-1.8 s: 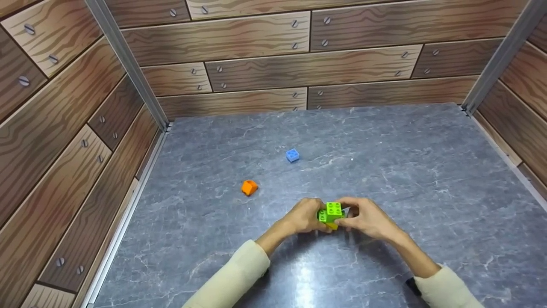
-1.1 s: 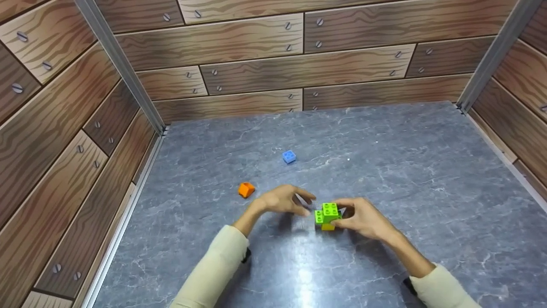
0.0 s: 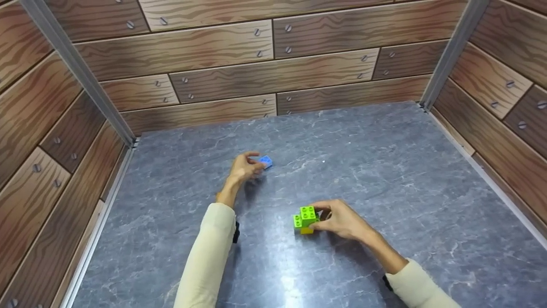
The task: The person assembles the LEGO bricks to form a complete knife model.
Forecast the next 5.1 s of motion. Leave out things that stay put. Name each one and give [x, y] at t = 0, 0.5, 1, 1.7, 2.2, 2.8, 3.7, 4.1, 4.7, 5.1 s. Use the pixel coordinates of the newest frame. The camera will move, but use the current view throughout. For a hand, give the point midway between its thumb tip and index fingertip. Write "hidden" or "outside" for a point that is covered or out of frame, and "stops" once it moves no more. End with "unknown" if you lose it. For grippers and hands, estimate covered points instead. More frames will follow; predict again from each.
light blue square LEGO brick: [266, 162] [266, 162] [266, 162] [281, 167] [290, 194] [285, 193] [297, 205] [304, 207] stops
left hand: [272, 164] [271, 165] [274, 168] [288, 173] [299, 197] [301, 200] [311, 208] [317, 208] [318, 212] [319, 213]

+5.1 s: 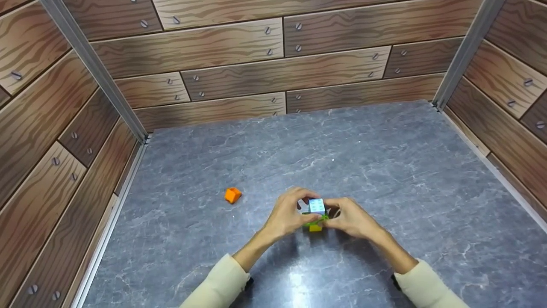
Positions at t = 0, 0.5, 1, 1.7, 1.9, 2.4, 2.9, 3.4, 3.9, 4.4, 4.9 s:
left hand: [328, 210] [328, 211] [327, 211] [328, 210] [327, 210] [327, 211] [325, 212] [294, 201] [257, 189] [244, 194] [242, 201]

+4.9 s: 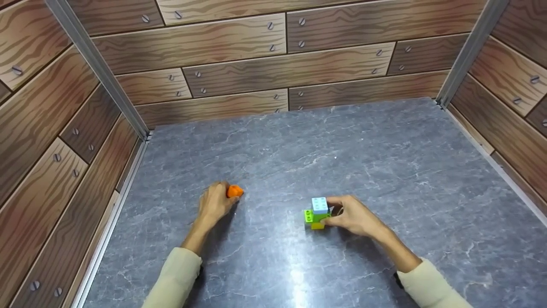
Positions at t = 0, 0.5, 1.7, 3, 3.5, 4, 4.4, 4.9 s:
orange curved LEGO brick: [234, 192] [249, 180] [267, 188] [297, 188] [314, 191] [322, 196] stops
left hand: [244, 198] [257, 186] [273, 183] [303, 190] [320, 193] [327, 198] stops

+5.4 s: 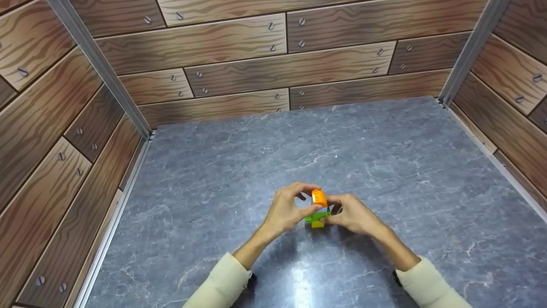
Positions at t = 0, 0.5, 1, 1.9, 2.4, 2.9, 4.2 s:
green and yellow LEGO brick assembly: [318, 217] [318, 217] [318, 217] [318, 217] [318, 217] [317, 209] [315, 202]
light blue square LEGO brick: [321, 209] [321, 210] [321, 209] [320, 209] [319, 209] [316, 192] [312, 183]
orange curved LEGO brick: [319, 198] [320, 198] [319, 198] [319, 198] [318, 197] [315, 180] [311, 175]
left hand: [327, 201] [328, 201] [327, 202] [323, 204] [319, 214] [317, 206] [315, 200]
right hand: [325, 217] [325, 216] [325, 215] [326, 216] [328, 209] [326, 195] [325, 193]

